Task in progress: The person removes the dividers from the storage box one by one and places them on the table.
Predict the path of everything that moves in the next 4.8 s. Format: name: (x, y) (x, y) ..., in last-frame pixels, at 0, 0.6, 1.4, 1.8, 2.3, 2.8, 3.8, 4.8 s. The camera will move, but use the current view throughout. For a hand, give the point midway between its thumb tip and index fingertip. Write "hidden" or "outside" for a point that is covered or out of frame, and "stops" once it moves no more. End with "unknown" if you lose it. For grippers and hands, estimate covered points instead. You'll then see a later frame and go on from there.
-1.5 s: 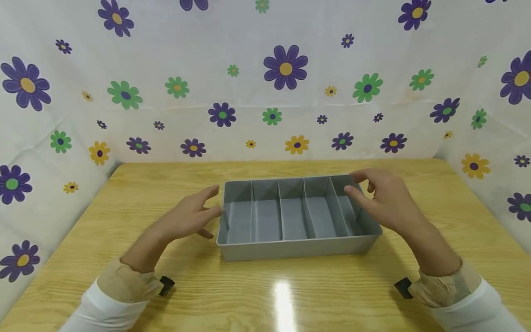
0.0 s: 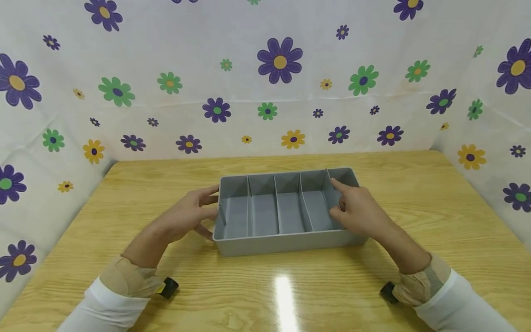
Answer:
gray plastic divider: (334, 201) (335, 196) (390, 151) (425, 123) (401, 148) (399, 184) (393, 161) (394, 160)

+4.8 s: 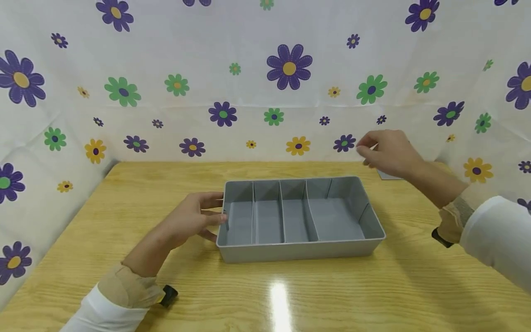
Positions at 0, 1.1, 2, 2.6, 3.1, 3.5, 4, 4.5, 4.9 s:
gray plastic storage box: (299, 219) (298, 219) (299, 219) (299, 219) (299, 220) (299, 219) (287, 233) stops
gray plastic divider: (311, 212) (311, 210) (312, 170) (308, 166) (329, 145) (340, 156) (343, 175) (347, 170) (351, 170)
left hand: (224, 202) (225, 203) (225, 202) (225, 203) (226, 203) (225, 202) (213, 210) stops
right hand: (344, 153) (296, 202) (295, 175) (304, 176) (324, 152) (333, 158) (333, 182) stops

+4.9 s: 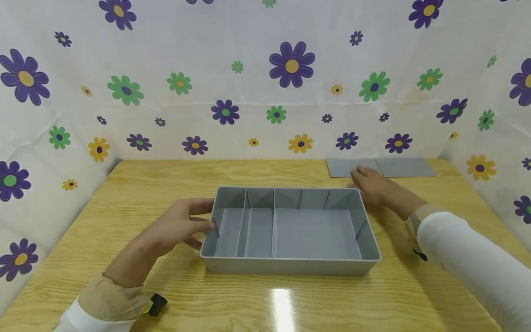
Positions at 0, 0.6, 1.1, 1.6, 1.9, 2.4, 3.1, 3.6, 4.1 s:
gray plastic divider: (273, 223) (273, 223) (273, 223) (276, 222) (276, 222) (276, 219) (282, 192) (360, 155) (420, 198)
right hand: (337, 176) (332, 160) (268, 213) (268, 225) (269, 223) (271, 218) (280, 181) (355, 153) (407, 198)

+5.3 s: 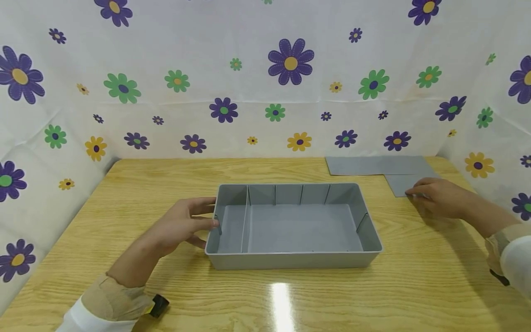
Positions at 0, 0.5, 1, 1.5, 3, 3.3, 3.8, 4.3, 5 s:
gray plastic storage box: (292, 227) (292, 227) (292, 227) (293, 228) (293, 227) (293, 227) (292, 227) (282, 231) (265, 234)
gray plastic divider: (246, 219) (246, 219) (246, 219) (246, 220) (251, 189) (290, 179) (358, 159) (375, 187) (359, 190)
left hand: (216, 208) (216, 208) (215, 208) (216, 208) (212, 211) (209, 210) (210, 209) (206, 215) (192, 216)
right hand: (392, 197) (386, 175) (300, 184) (238, 219) (249, 181) (285, 172) (354, 156) (353, 186) (340, 198)

